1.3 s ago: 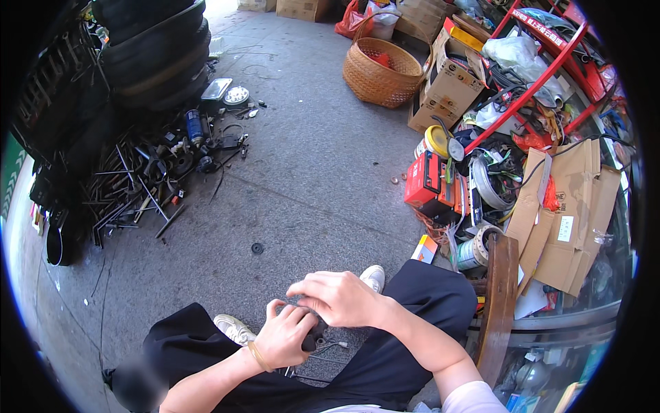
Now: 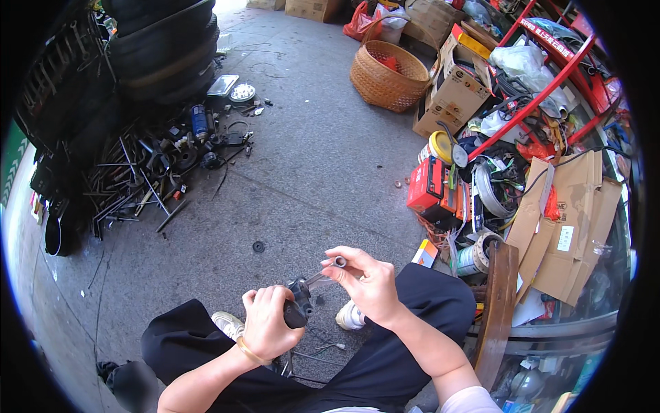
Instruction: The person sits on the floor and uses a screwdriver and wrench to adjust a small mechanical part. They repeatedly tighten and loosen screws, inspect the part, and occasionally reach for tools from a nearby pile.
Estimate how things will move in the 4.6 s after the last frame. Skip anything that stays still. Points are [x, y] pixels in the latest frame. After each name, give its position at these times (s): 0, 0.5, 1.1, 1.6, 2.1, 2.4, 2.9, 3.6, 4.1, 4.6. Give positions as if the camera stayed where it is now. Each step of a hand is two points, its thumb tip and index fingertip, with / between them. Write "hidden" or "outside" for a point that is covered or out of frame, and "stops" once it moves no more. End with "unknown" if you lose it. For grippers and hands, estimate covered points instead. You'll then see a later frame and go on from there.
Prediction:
black brake master cylinder with silver lever: [297, 308] [302, 312] [310, 323] [310, 335] [291, 296] [285, 295] [311, 323] [304, 320] [289, 286] [289, 296]
silver wrench: [321, 275] [322, 271] [305, 293] [311, 288] [318, 283] [323, 259] [321, 283] hidden hidden [319, 252]
left hand: [297, 322]/[290, 299] [299, 329]/[297, 304] [304, 340]/[304, 315] [309, 348]/[312, 322] [299, 315]/[284, 277] [292, 313]/[278, 272] [306, 342]/[312, 303] [306, 331]/[302, 306] [295, 309]/[281, 277] [295, 317]/[283, 277]
right hand: [330, 270]/[332, 252] [327, 261]/[328, 242] [296, 293]/[287, 279] [302, 326]/[283, 320] [331, 305]/[328, 296] [343, 260]/[340, 247] [316, 269]/[310, 259] [288, 293]/[282, 275] [294, 314]/[283, 303] [337, 240]/[331, 222]

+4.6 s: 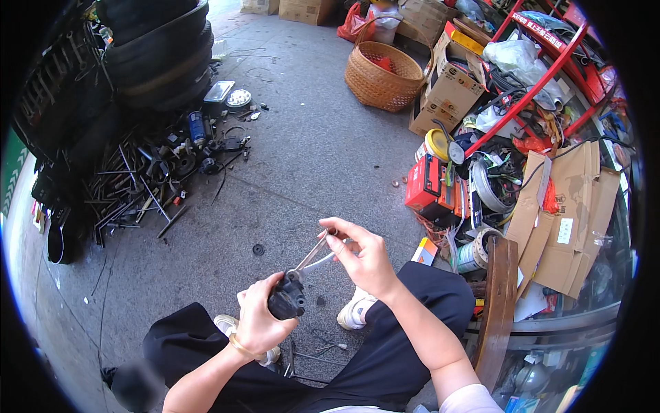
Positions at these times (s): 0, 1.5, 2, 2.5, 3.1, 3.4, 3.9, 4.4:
black brake master cylinder with silver lever: [287, 296] [307, 319] [302, 290] [279, 291] [278, 290] [279, 289] [298, 304] [300, 312]
silver wrench: [313, 252] [314, 279] [306, 281] [297, 283] [303, 276] [305, 271] [329, 267] [333, 272]
left hand: [293, 317]/[281, 277] [306, 341]/[307, 299] [303, 319]/[297, 292] [288, 306]/[271, 267] [287, 305]/[268, 267] [285, 306]/[270, 268] [293, 322]/[298, 286] [301, 333]/[299, 293]
right hand: [332, 240]/[325, 222] [310, 263]/[302, 249] [287, 322]/[269, 313] [314, 309]/[311, 300] [322, 290]/[320, 280] [331, 281]/[330, 271] [346, 253]/[344, 244] [350, 253]/[347, 247]

